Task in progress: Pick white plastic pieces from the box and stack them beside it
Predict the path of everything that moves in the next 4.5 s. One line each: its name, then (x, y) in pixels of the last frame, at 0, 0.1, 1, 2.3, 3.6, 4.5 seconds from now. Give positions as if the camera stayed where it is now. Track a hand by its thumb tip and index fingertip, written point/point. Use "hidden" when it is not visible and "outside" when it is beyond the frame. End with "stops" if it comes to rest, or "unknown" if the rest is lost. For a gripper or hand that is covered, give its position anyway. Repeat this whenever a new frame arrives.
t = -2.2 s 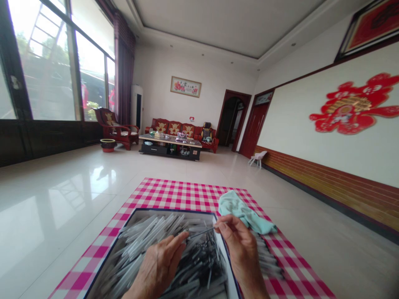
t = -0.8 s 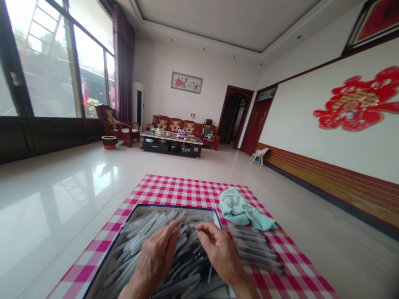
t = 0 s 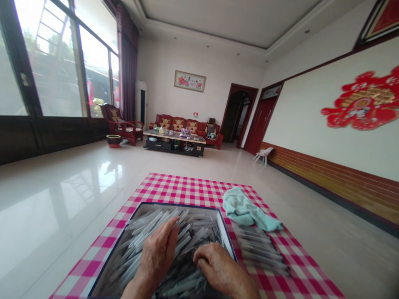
translucent white pen barrel: (175, 224) (175, 224) (177, 225) (178, 225) (185, 233) (185, 237)
left hand: (177, 228)/(181, 220) (177, 228)/(181, 220) (178, 229)/(182, 220) (178, 230)/(183, 221) (185, 238)/(192, 235) (187, 240)/(187, 249)
right hand: (202, 261)/(192, 267) (200, 260)/(191, 266) (205, 256)/(196, 262) (199, 258)/(191, 256) (195, 231)/(194, 225) (193, 234)/(189, 234)

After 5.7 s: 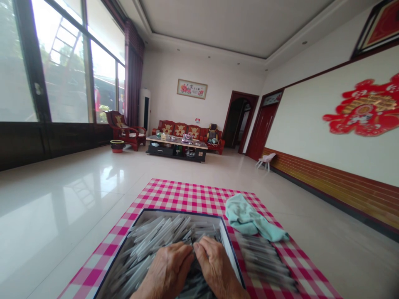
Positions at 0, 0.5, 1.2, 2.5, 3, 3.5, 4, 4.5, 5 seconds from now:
translucent white pen barrel: (190, 248) (190, 248) (192, 248) (201, 246) (191, 243) (185, 236) (168, 225) stops
left hand: (192, 253)/(190, 266) (191, 253)/(189, 266) (191, 254)/(189, 267) (188, 250)/(194, 251) (188, 249)/(191, 252) (184, 237)/(187, 232) (170, 229)/(171, 224) stops
right hand: (196, 241)/(199, 259) (198, 245)/(198, 256) (198, 242)/(201, 259) (210, 231)/(215, 253) (199, 252)/(190, 247) (192, 246)/(187, 243) (204, 251)/(194, 255) (194, 267)/(179, 266) (191, 264)/(184, 265)

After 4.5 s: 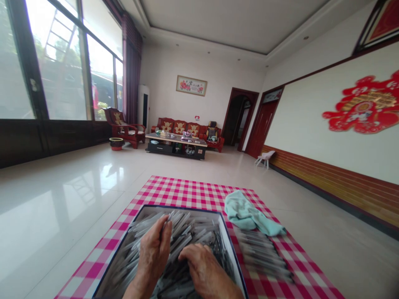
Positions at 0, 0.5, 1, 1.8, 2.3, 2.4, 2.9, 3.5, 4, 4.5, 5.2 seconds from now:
translucent white pen barrel: (168, 221) (169, 221) (170, 221) (189, 233) (188, 237) (189, 238) (190, 239) (194, 240) (196, 236) (201, 225) (257, 242)
translucent pen cap: hidden hidden hidden (199, 225) (195, 233) (196, 235) (196, 237) hidden hidden hidden hidden
left hand: (169, 223)/(170, 219) (171, 223)/(173, 219) (172, 224)/(173, 220) (187, 239)/(194, 228) (189, 240)/(194, 239) (189, 240)/(192, 246) (186, 245)/(194, 242) (182, 248)/(192, 245) (186, 243)/(193, 232) stops
right hand: (193, 260)/(179, 260) (191, 257)/(184, 258) (190, 265)/(182, 260) (201, 224)/(199, 219) (197, 231)/(194, 227) (197, 232)/(194, 228) (198, 234)/(195, 234) (198, 236)/(196, 241) (202, 231)/(201, 233) (200, 224)/(195, 221) (258, 243)/(249, 242)

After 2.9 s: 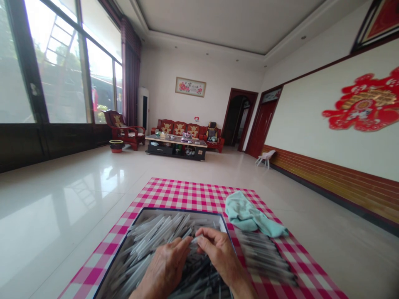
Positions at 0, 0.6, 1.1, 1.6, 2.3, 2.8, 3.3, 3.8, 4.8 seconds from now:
translucent white pen barrel: (190, 242) (194, 243) (196, 239) (201, 228) (259, 244) hidden hidden hidden hidden
left hand: (186, 248)/(195, 246) (182, 251)/(193, 248) (186, 246)/(193, 234) (187, 243)/(191, 237) (186, 243)/(191, 236) (186, 244)/(191, 238) (185, 242)/(190, 236) (174, 232)/(178, 228) (174, 232)/(180, 229)
right hand: (198, 237)/(194, 237) (198, 239)/(196, 245) (202, 234)/(202, 236) (200, 227)/(195, 223) (260, 245)/(251, 244) (245, 246)/(236, 235) (240, 244)/(236, 233) (213, 239)/(207, 240) (218, 289)/(212, 289)

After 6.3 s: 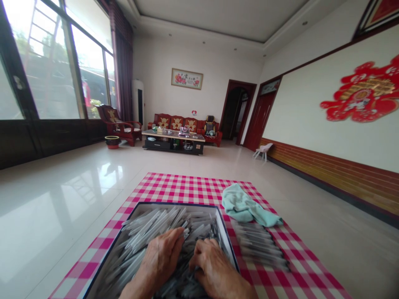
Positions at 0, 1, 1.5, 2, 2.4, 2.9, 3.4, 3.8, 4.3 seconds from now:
thin pen refill: hidden (209, 223) (206, 227) (201, 227) (194, 231) hidden hidden hidden hidden
left hand: (181, 237)/(186, 233) (183, 240)/(191, 228) (187, 243)/(195, 235) (186, 242)/(195, 231) (186, 243)/(194, 232) (183, 238)/(189, 231) (183, 236)/(187, 230) stops
right hand: (197, 271)/(189, 274) (223, 218)/(223, 218) (223, 216)/(225, 212) (214, 219)/(213, 220) (199, 231)/(195, 232) (194, 245)/(184, 243) (191, 262)/(184, 265) (194, 260)/(188, 266) (196, 257)/(188, 258)

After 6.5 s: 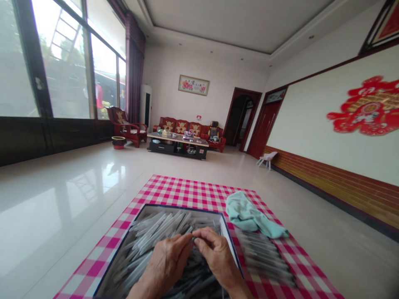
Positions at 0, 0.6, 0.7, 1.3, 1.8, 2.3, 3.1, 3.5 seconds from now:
translucent white pen barrel: (190, 239) (189, 242) (189, 241) (193, 243) (192, 245) (194, 245) (193, 244) (209, 239)
left hand: (189, 244)/(194, 244) (190, 244)/(191, 252) (190, 245)/(191, 252) (191, 248)/(190, 257) (193, 248)/(188, 264) (191, 250)/(190, 260) (192, 250)/(190, 258) (183, 233)/(182, 217)
right hand: (196, 238)/(191, 235) (197, 238)/(194, 242) (197, 237)/(196, 244) (198, 236)/(199, 251) (198, 238)/(196, 251) (197, 232)/(202, 259) (196, 237)/(202, 256) (208, 224)/(205, 243)

